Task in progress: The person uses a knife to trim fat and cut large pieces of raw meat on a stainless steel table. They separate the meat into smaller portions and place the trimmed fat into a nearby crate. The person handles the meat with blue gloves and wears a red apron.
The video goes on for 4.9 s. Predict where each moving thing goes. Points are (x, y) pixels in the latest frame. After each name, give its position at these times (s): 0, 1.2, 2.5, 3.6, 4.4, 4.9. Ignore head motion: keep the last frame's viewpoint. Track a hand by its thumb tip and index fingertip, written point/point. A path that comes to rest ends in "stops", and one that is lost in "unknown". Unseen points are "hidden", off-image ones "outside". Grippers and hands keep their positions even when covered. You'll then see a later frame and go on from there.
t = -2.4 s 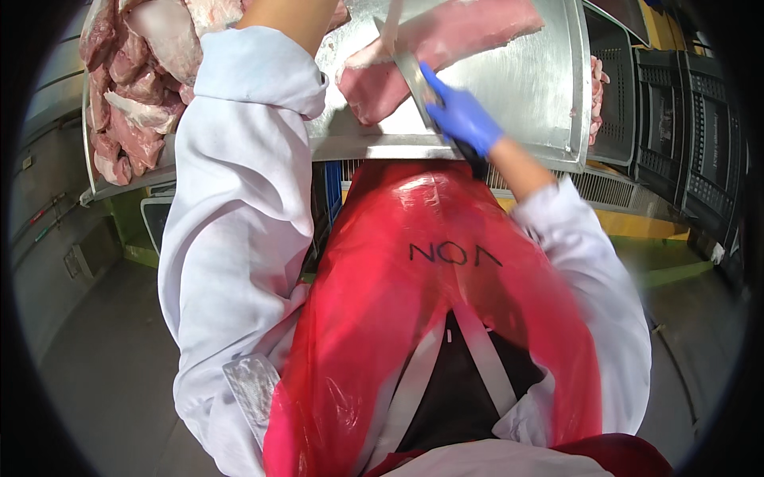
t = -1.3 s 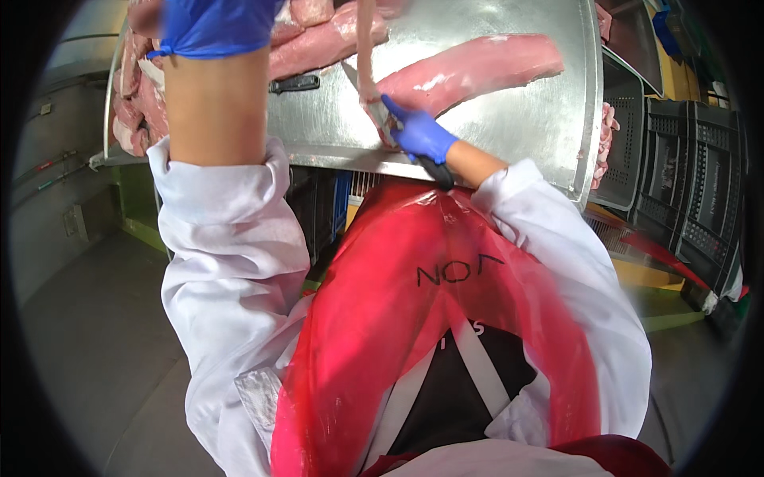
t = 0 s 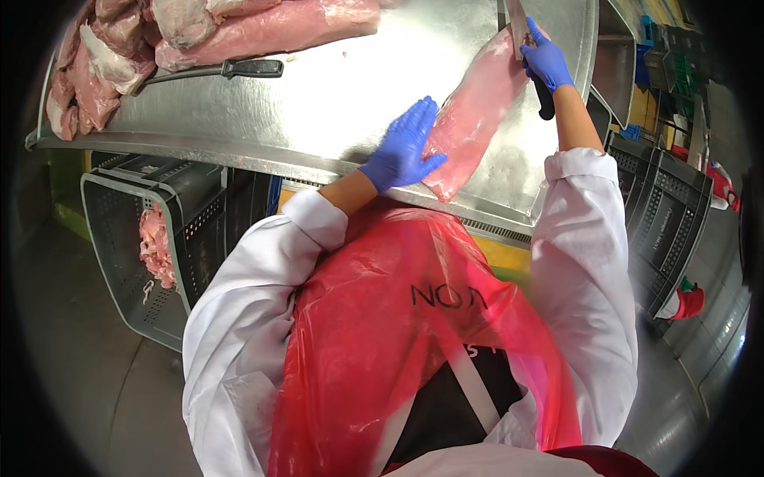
large black-handled knife: (524, 45) (506, 64) (450, 178) (430, 112) (469, 126) (536, 168)
long pink pork loin: (477, 113) (470, 120) (470, 121) (470, 121) (432, 79) (526, 68)
long strip of meat trimming: hidden hidden (498, 99) (125, 290) hidden hidden
left hand: (442, 157)/(430, 107) (490, 49)/(481, 55) (591, 63)/(575, 75) (86, 345)/(83, 338) (424, 87)/(406, 53) (540, 54)/(524, 15)
right hand: (525, 48)/(529, 21) (506, 77)/(524, 54) (454, 196)/(463, 156) (437, 134)/(449, 93) (477, 158)/(483, 125) (524, 197)/(546, 171)

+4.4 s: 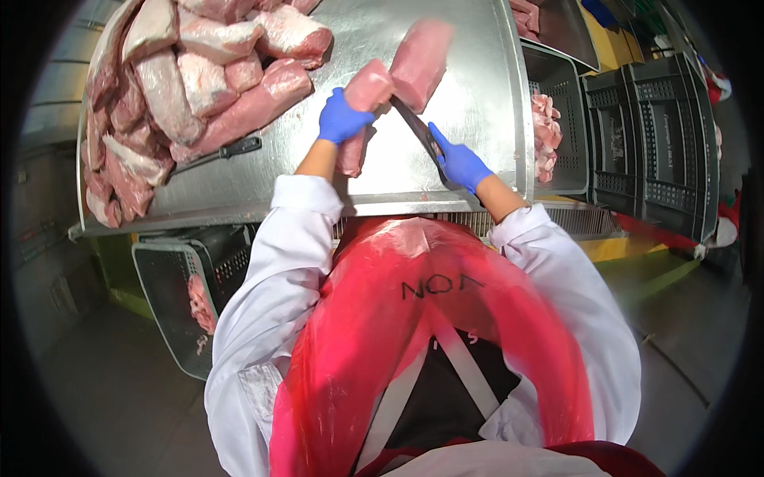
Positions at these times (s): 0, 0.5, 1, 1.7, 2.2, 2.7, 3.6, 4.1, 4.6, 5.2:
large black-handled knife: (421, 132) (501, 142) (534, 158) (517, 146) (522, 152) (546, 164) (471, 40) (452, 39) (446, 45) (440, 50)
long pink pork loin: (362, 107) (431, 58) outside hidden hidden hidden hidden hidden hidden hidden
fat-covered pork loin: hidden outside outside outside (388, 38) (456, 64) (421, 48) (432, 49) (433, 51) (432, 56)
left hand: (367, 117)/(347, 96) (447, 40)/(418, 16) outside outside (382, 68)/(369, 25) (463, 81)/(463, 41) (434, 23)/outside (441, 21)/outside (442, 21)/outside (442, 19)/outside
right hand: (441, 157)/(434, 126) (501, 173)/(514, 141) (533, 187)/(542, 160) (520, 185)/(533, 156) (525, 186)/(537, 157) (539, 199)/(555, 175) (469, 45)/(480, 28) (451, 27)/(464, 16) (443, 19)/(460, 9) (440, 41)/(453, 27)

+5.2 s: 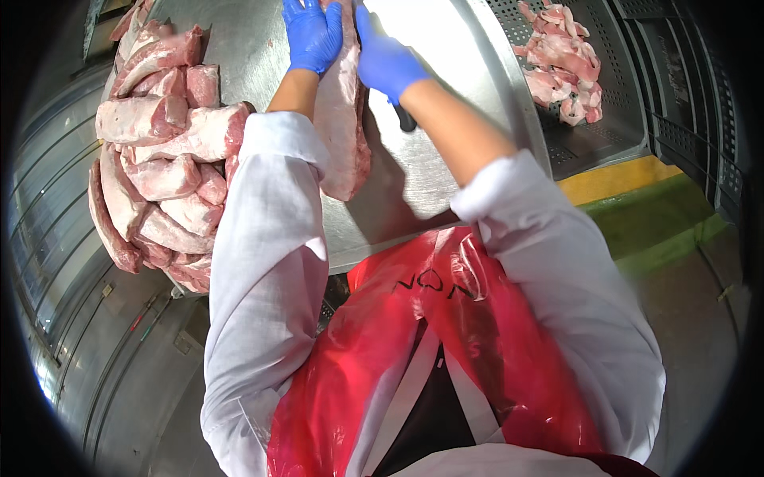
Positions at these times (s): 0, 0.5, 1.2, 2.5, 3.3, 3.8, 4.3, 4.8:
large black-handled knife: (370, 42) (380, 98) (514, 246) (580, 148) (403, 180) (379, 209) (372, 282) (374, 212)
fat-covered pork loin: (340, 95) (342, 115) (338, 104) (374, 150) stops
long strip of meat trimming: hidden hidden hidden hidden (344, 151) (328, 259) (261, 370) (282, 371)
left hand: (340, 5)/outside (340, 66)/(320, 37) (346, 89)/(317, 68) (359, 94)/(328, 72) (291, 109)/(278, 85) (221, 219)/(224, 193) (195, 407)/(185, 401) (264, 392)/(258, 391)
right hand: (360, 32)/outside (379, 111)/(381, 62) (512, 275)/(527, 237) (580, 202)/(595, 153) (414, 187)/(382, 152) (403, 225)/(372, 189) (390, 284)/(358, 263) (392, 225)/(368, 187)

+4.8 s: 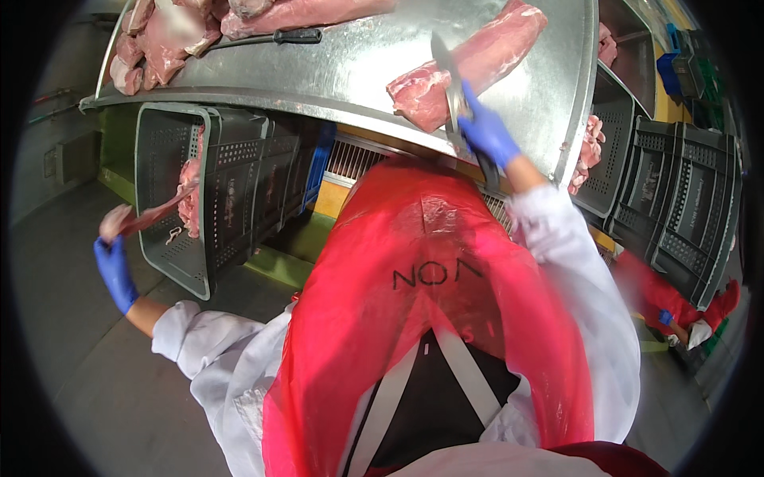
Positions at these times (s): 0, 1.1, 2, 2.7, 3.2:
large black-handled knife: (456, 98) (468, 87) (374, 108) (513, 16) (507, 54)
fat-covered pork loin: (470, 64) (481, 66) (463, 63) (465, 58) (484, 74)
short flat meat trimming: hidden (437, 73) (307, 61) hidden hidden
left hand: (111, 225)/(104, 219) (436, 81)/(422, 80) (273, 72)/(276, 65) (433, 102)/(436, 66) (410, 47)/(384, 19)
right hand: (465, 116)/(470, 80) (463, 97)/(483, 63) (378, 113)/(370, 83) (516, 22)/outside (516, 77)/(519, 41)

